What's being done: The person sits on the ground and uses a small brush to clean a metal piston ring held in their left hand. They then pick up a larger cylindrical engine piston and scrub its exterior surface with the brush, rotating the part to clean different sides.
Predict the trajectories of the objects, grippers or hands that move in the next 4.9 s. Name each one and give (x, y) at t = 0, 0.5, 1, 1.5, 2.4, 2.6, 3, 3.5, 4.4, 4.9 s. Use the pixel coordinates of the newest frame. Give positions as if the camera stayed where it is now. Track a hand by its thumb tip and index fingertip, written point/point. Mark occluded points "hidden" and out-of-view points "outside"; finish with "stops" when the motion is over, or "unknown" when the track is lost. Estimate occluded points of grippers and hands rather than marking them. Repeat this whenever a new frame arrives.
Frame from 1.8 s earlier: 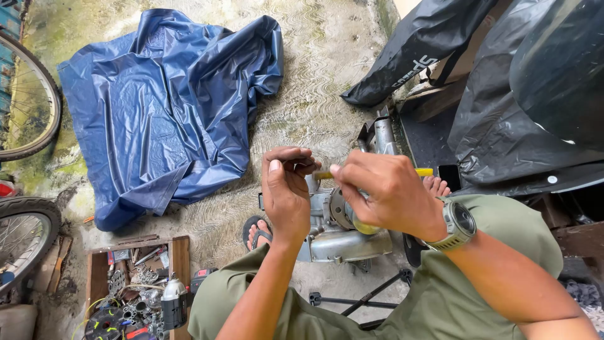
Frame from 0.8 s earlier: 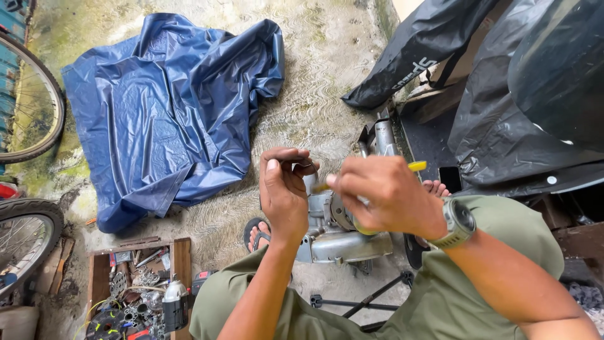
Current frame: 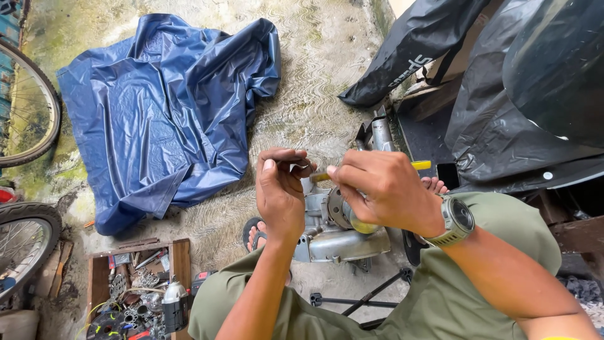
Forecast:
small wire brush with yellow handle: (322, 177) (318, 188) (319, 187) (323, 176) (318, 190) (317, 190) (321, 177) (322, 178) (322, 178) (318, 187)
right hand: (336, 180)/(342, 187) (333, 187)/(339, 198) (334, 187)/(340, 198) (338, 177)/(343, 188) (333, 191)/(340, 201) (334, 186)/(341, 197) (334, 179)/(344, 187) (335, 179)/(345, 190) (338, 180)/(342, 191) (335, 187)/(338, 198)

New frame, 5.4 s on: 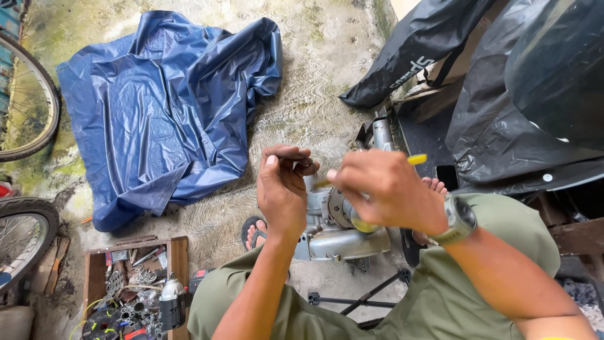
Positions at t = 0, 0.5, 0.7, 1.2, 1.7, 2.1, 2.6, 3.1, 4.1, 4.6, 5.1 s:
small wire brush with yellow handle: (322, 183) (321, 184) (318, 196) (318, 196) (319, 196) (330, 167) (325, 175) (319, 185) (319, 194) (320, 193) (324, 184)
left hand: (271, 159)/(292, 155) (270, 157)/(292, 154) (272, 157)/(295, 155) (275, 157)/(299, 157) (280, 157)/(304, 157) (281, 157)/(304, 158) (281, 156)/(305, 157) (284, 157)/(309, 157) (286, 158)/(307, 159) (289, 160)/(307, 162) (291, 160)/(307, 163)
right hand: (340, 181)/(343, 193) (336, 180)/(340, 191) (330, 190)/(336, 202) (332, 191)/(337, 202) (333, 192)/(336, 203) (347, 168)/(348, 177) (340, 175)/(343, 186) (336, 184)/(339, 195) (332, 190)/(338, 198) (333, 190)/(340, 199) (339, 182)/(343, 191)

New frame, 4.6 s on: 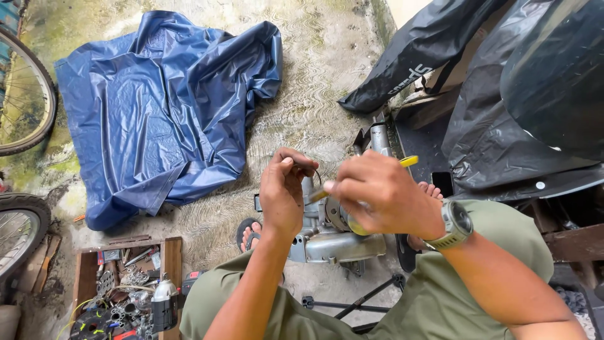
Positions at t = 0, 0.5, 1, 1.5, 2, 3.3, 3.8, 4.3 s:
small wire brush with yellow handle: (319, 195) (324, 185) (328, 177) (329, 175) (328, 176) (331, 177) (364, 156) (366, 158)
thin metal piston ring: (307, 182) (306, 183) (308, 188) (309, 190) (311, 191) (312, 191) (320, 185) (321, 183)
left hand: (289, 161)/(307, 164) (292, 162)/(307, 165) (293, 161)/(306, 164) (296, 161)/(308, 163) (301, 162)/(313, 165) (302, 164)/(312, 160) (304, 162)/(325, 162) (304, 161)/(330, 160)
right hand: (332, 192)/(339, 201) (338, 184)/(342, 193) (341, 175)/(347, 184) (343, 170)/(350, 179) (343, 172)/(348, 181) (347, 174)/(351, 183) (352, 159)/(349, 153) (354, 158)/(350, 148)

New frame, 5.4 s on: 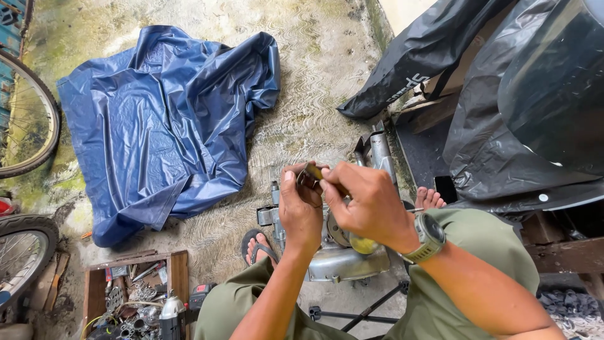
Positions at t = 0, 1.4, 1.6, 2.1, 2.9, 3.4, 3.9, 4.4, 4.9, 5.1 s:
small wire brush with yellow handle: (321, 177) (353, 160) (348, 164) (335, 173) (335, 175) (329, 181) stops
thin metal piston ring: (308, 183) (317, 175) (316, 176) (314, 179) (312, 178) stops
left hand: (286, 176)/(309, 168) (292, 165)/(318, 158) (292, 167)/(312, 160) (300, 176)/(311, 166) (301, 178)/(305, 165) (297, 175)/(300, 160) (298, 178)/(302, 165) stops
right hand: (324, 181)/(329, 187) (345, 157)/(348, 161) (341, 165)/(343, 168) (332, 174)/(337, 179) (330, 172)/(332, 177) (321, 179)/(323, 183) stops

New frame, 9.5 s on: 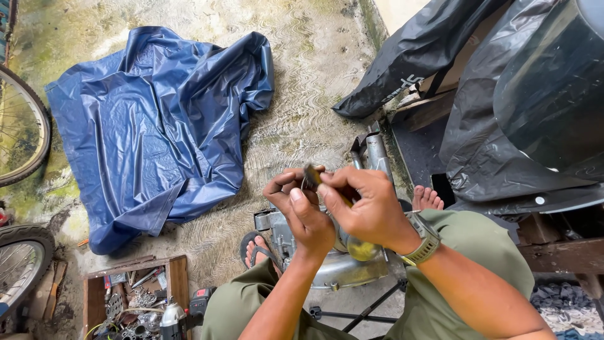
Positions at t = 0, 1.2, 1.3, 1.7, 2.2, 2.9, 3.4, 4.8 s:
small wire brush with yellow handle: (329, 188) (328, 192) (334, 186) (328, 192) (331, 190) (335, 186) (344, 185) (362, 164)
left hand: (292, 194)/(292, 180) (292, 193)/(293, 178) (292, 195)/(291, 180) (295, 195)/(294, 180) (297, 197)/(296, 181) (294, 195)/(292, 181) (289, 186)/(291, 172) (284, 173)/(308, 163)
right hand: (323, 183)/(326, 191) (322, 191)/(325, 193) (330, 181)/(331, 188) (322, 191)/(324, 193) (326, 189)/(329, 189) (332, 182)/(333, 182) (342, 182)/(341, 178) (358, 155)/(358, 152)

